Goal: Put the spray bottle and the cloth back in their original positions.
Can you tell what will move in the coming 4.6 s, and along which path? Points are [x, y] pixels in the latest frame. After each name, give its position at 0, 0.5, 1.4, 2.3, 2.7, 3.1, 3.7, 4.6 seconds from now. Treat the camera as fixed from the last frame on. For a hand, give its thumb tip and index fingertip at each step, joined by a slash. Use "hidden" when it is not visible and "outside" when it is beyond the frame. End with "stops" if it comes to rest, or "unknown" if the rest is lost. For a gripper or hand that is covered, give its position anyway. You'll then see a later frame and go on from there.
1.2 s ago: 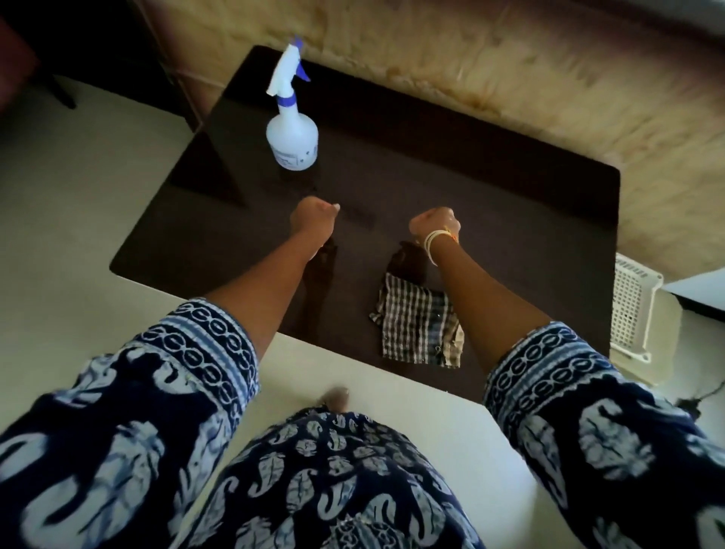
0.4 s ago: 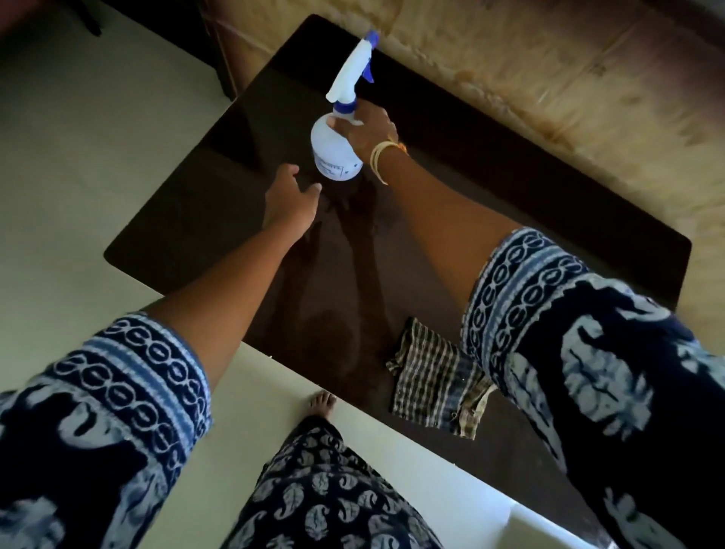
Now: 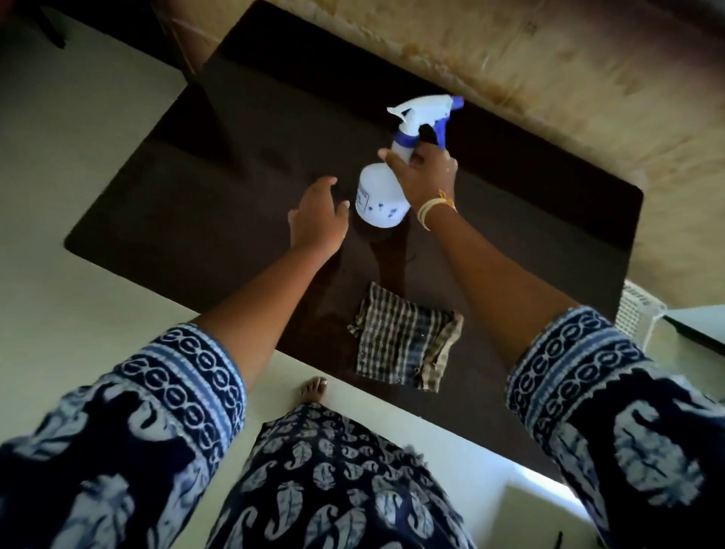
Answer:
white spray bottle with blue trigger: [393, 175] [637, 264] [659, 299] [646, 304] stops
checkered cloth: [406, 338] [406, 338] [406, 338] [406, 338] [406, 338] [406, 338] [405, 334] [574, 389]
left hand: [349, 201]/[338, 178] [569, 287]/[567, 264] [652, 330]/[644, 296] [661, 336]/[639, 313] [608, 356]/[603, 328] [496, 358]/[493, 336] [401, 350]/[388, 323] [568, 373]/[545, 344]
right hand: [390, 153]/[404, 164] [656, 241]/[656, 261] [690, 301]/[687, 303] [664, 320]/[664, 318] [664, 333]/[656, 326] [549, 356]/[539, 346] [417, 349]/[445, 313] [599, 399]/[584, 376]

